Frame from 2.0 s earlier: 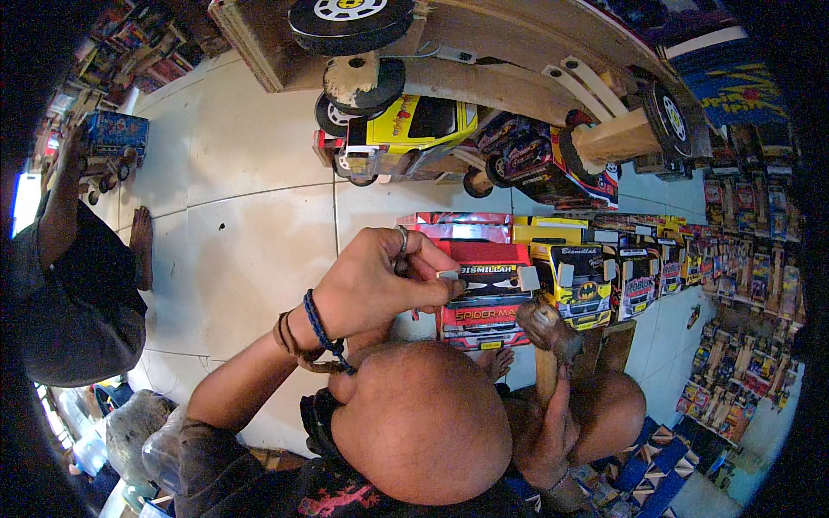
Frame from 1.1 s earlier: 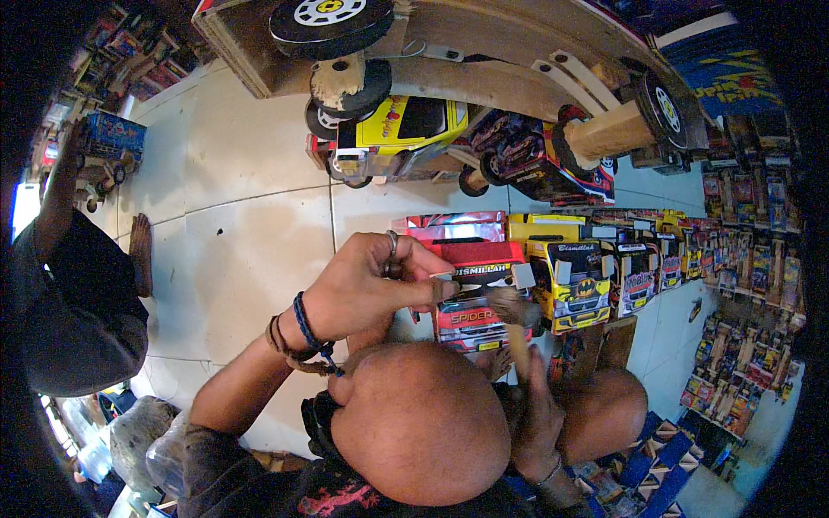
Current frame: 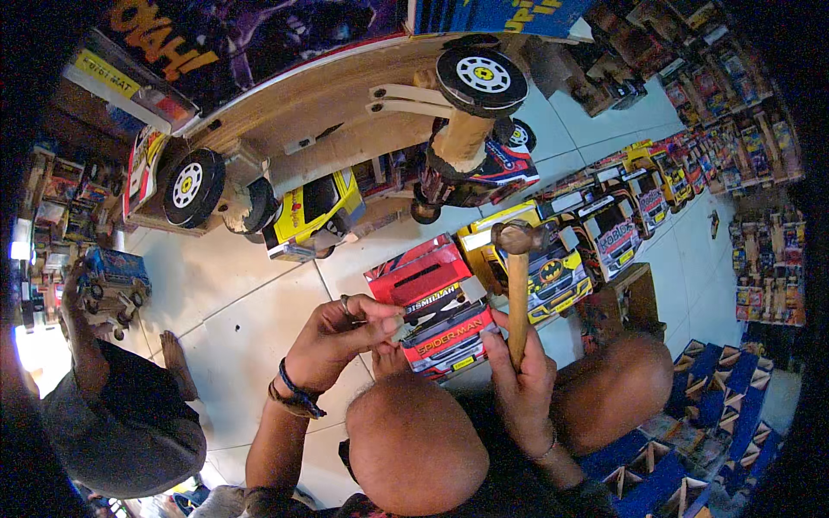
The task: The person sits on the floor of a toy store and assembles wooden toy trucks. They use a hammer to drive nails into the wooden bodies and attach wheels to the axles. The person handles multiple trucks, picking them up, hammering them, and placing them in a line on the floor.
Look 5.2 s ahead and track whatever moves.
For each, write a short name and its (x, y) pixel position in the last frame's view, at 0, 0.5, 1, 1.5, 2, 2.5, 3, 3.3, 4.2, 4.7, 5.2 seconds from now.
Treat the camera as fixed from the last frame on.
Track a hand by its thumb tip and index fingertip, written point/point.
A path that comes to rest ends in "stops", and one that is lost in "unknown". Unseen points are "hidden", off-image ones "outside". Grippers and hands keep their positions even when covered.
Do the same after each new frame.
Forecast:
wooden-handled hammer: (517, 285) (530, 286) (759, 327) (652, 342) (646, 338) (639, 342) (643, 335) (646, 334) (650, 343) hidden hidden
left hand: (388, 324)/(396, 315) (388, 324)/(390, 308) (429, 305)/(444, 256) (448, 310)/(426, 275) (448, 309)/(425, 269) (449, 311)/(433, 266) (461, 311)/(465, 270) (467, 290)/(455, 277) (459, 289)/(459, 259) (442, 298)/(448, 264) outside/(413, 473)
right hand: (488, 339)/(497, 316) (506, 345)/(521, 315) (735, 351)/(736, 338) (650, 368)/(656, 355) (642, 366)/(651, 353) (636, 369)/(650, 355) (642, 357)/(651, 348) (652, 355)/(651, 344) (644, 341)/(647, 339) (625, 331)/(628, 332) (628, 389)/(637, 384)

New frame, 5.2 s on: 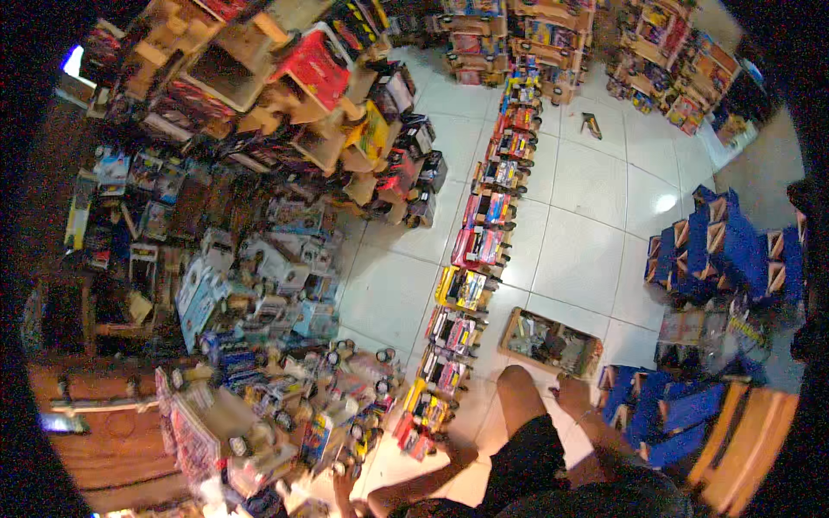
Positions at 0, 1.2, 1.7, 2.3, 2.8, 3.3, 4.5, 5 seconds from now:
open wooden toolbox: (549, 343) (549, 343) (549, 343) (548, 352) (619, 275) (645, 151) (625, 124) (624, 118)
left hand: (424, 496)/(415, 487) (454, 492)/(451, 473) (457, 481)/(450, 465) (493, 429)/(480, 410) (588, 346)/(569, 332) (620, 223)/(599, 206) (541, 79)/(542, 94) (536, 88)/(534, 97)
right hand: (553, 388)/(562, 379) (623, 427)/(622, 429) (597, 389)/(595, 396) (536, 365)/(552, 363) (609, 280)/(620, 296) (653, 165)/(661, 168) (641, 124)/(645, 138) (642, 122)/(648, 137)

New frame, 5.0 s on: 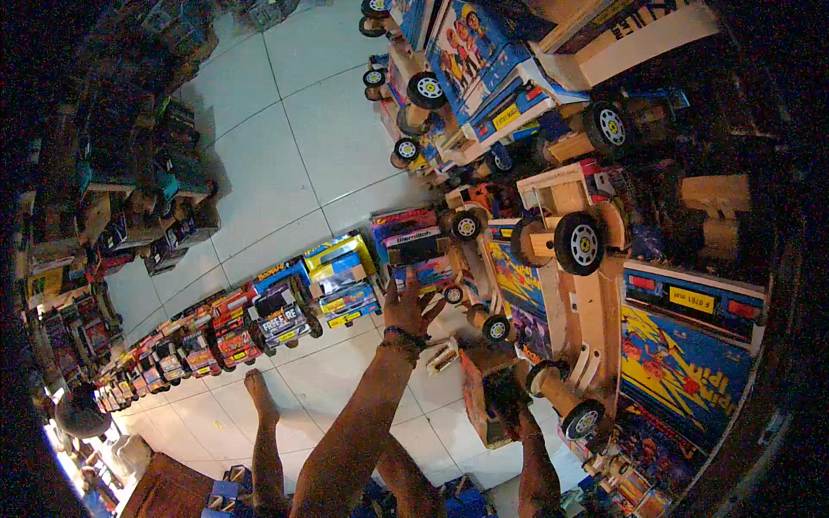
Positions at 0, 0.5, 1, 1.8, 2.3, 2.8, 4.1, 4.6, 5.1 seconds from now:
pink and blue wooden toy truck: (413, 251) (406, 245) (419, 256) (438, 307) (437, 352) (368, 491) (164, 458) stops
left hand: (406, 277)/(405, 269) (419, 286)/(406, 260) (433, 290)/(415, 268) (426, 335)/(435, 329) (413, 379)/(425, 372) outside/(347, 503) (191, 484)/(194, 471) (203, 472)/(204, 468) (201, 469)/(205, 471)
right hand: (522, 400)/(508, 409) (527, 398)/(513, 410) (537, 403)/(524, 418) (532, 444)/(550, 432) (529, 446)/(536, 445) (447, 420)/(451, 396) (161, 465)/(168, 456) (155, 468)/(162, 455) (147, 469)/(155, 458)

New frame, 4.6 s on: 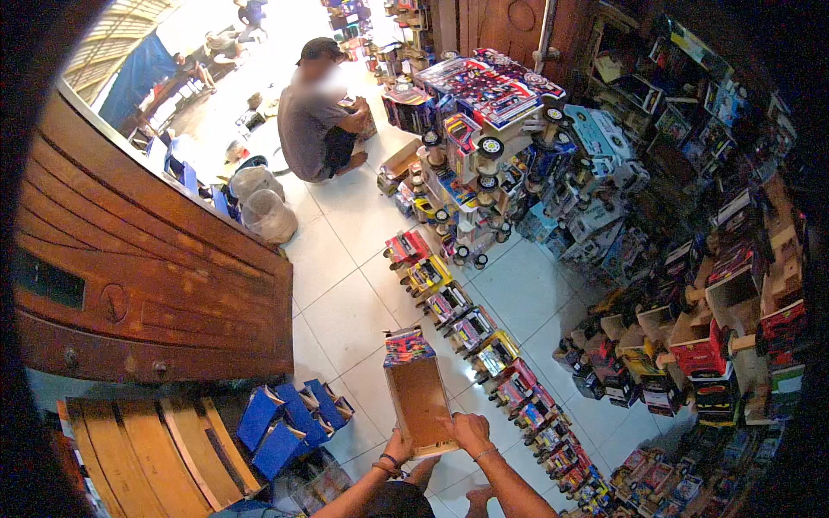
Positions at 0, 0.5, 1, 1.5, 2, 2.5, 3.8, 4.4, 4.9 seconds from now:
pink and blue wooden toy truck: (418, 392) (416, 391) (413, 385) (414, 384) (415, 385) (415, 385) (457, 424) (520, 511) outside
left hand: (411, 436)/(406, 429) (408, 429)/(406, 432) (408, 425)/(405, 425) (409, 424)/(405, 416) (410, 427)/(407, 420) (409, 424)/(405, 422) (420, 462)/(419, 432) (526, 482)/(528, 464) outside
right hand: (441, 421)/(455, 423) (453, 425)/(456, 422) (469, 435)/(471, 436) (471, 481)/(477, 476) (466, 470)/(470, 474) (468, 473)/(473, 477) (474, 445)/(484, 435) outside/(531, 515) outside/(539, 517)

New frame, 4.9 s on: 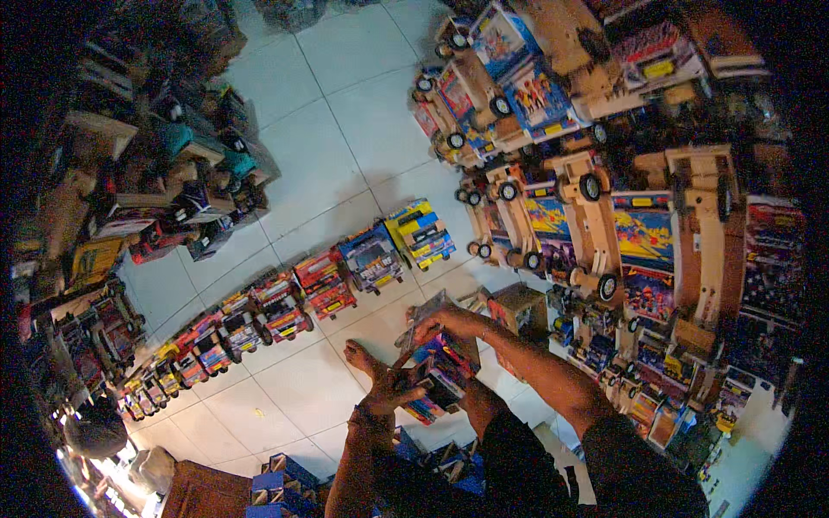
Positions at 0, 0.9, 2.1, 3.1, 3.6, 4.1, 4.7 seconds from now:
pink and blue wooden toy truck: (438, 363) (417, 322) (426, 338) (438, 351) (425, 340) (428, 335) (443, 329)
metal staple gun with yellow trim: (473, 302) (471, 304) (489, 321) (375, 373) (396, 362) (409, 362) (407, 349)
left hand: (419, 387)/(414, 354) (406, 350)/(393, 332) (415, 360)/(389, 338) (383, 390)/(388, 388) (413, 380)/(396, 373) (431, 376)/(405, 368) (422, 362)/(400, 353)
right hand: (426, 335)/(419, 342) (470, 353)/(469, 355) (495, 341)/(491, 335) (449, 344)/(441, 327) (433, 324)/(427, 310) (431, 321)/(425, 313) (433, 341)/(430, 310)

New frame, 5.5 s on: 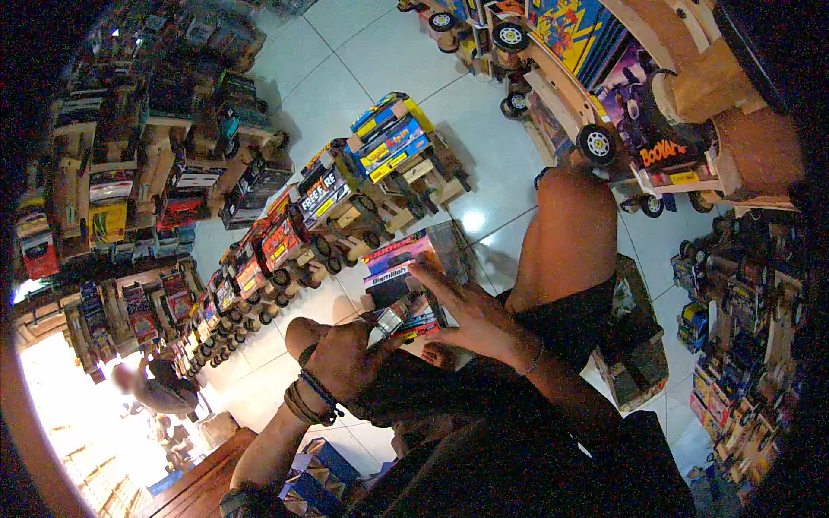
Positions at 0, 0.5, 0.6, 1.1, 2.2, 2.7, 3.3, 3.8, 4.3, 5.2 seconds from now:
pink and blue wooden toy truck: (414, 276) (411, 276) (412, 277) (410, 277) (397, 291) (386, 306) (387, 300) (411, 281) stops
metal staple gun with yellow trim: (392, 320) (398, 324) (396, 324) (395, 327) (402, 324) (344, 339) (465, 348) (437, 331) (443, 322) (452, 325)
left hand: (407, 343)/(379, 329) (411, 340)/(378, 337) (412, 340)/(379, 339) (413, 342)/(381, 340) (416, 338)/(389, 332) (357, 348)/(360, 329) (411, 365)/(359, 313) (433, 333)/(386, 267) (437, 328)/(390, 270) (433, 329)/(395, 273)
right hand: (429, 340)/(418, 264) (428, 337)/(416, 263) (429, 337)/(416, 264) (430, 338)/(416, 266) (437, 326)/(424, 250) (444, 322)/(453, 262) (461, 391)/(467, 345) (413, 327)/(448, 323) (410, 306)/(462, 327) (421, 286)/(461, 330)

